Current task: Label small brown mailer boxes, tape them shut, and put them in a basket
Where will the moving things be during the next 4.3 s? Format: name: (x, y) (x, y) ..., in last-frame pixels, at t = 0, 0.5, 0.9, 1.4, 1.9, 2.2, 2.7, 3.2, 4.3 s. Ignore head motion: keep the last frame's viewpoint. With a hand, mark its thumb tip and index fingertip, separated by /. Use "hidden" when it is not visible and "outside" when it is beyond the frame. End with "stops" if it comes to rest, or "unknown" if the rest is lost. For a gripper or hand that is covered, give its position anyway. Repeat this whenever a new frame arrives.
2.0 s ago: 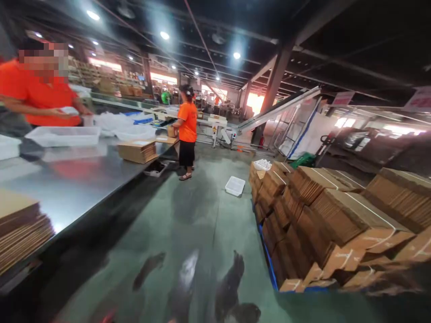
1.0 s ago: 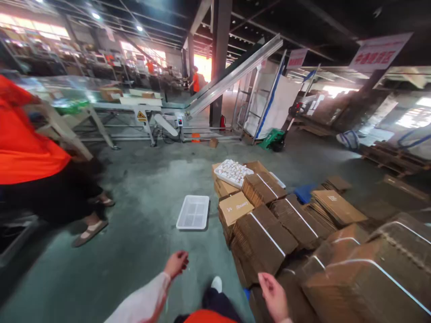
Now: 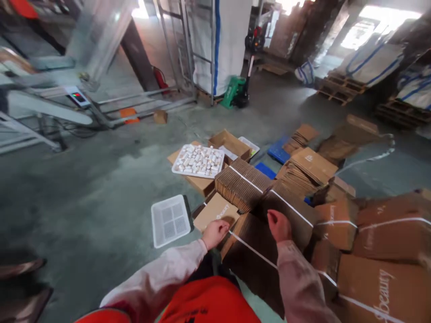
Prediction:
stack of flat brown mailer boxes: (241, 185) (241, 185) (241, 185) (241, 185) (241, 185) (241, 185) (241, 185) (241, 185) (232, 184)
white plastic packing strap: (246, 179) (243, 176) (242, 177) (243, 179) (244, 168) (225, 156) (226, 171) (220, 168) (214, 209)
left hand: (227, 226)/(231, 228) (240, 172)/(241, 174) (240, 175)/(241, 177) (239, 177)/(242, 178) (239, 168)/(242, 171) (229, 156)/(231, 161) (207, 196)/(206, 198) (201, 211)/(203, 197) (218, 185)/(218, 182)
right hand: (268, 214)/(266, 212) (247, 177)/(245, 177) (246, 178)/(245, 180) (245, 179)/(247, 180) unknown

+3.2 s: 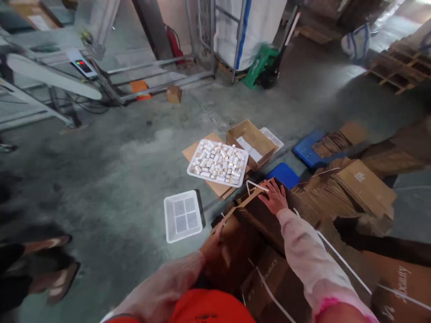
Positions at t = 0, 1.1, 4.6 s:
white plastic packing strap: (248, 187) (239, 247) (210, 210)
left hand: (222, 245)/(224, 223) (245, 211)/(243, 206) (254, 207)/(253, 196)

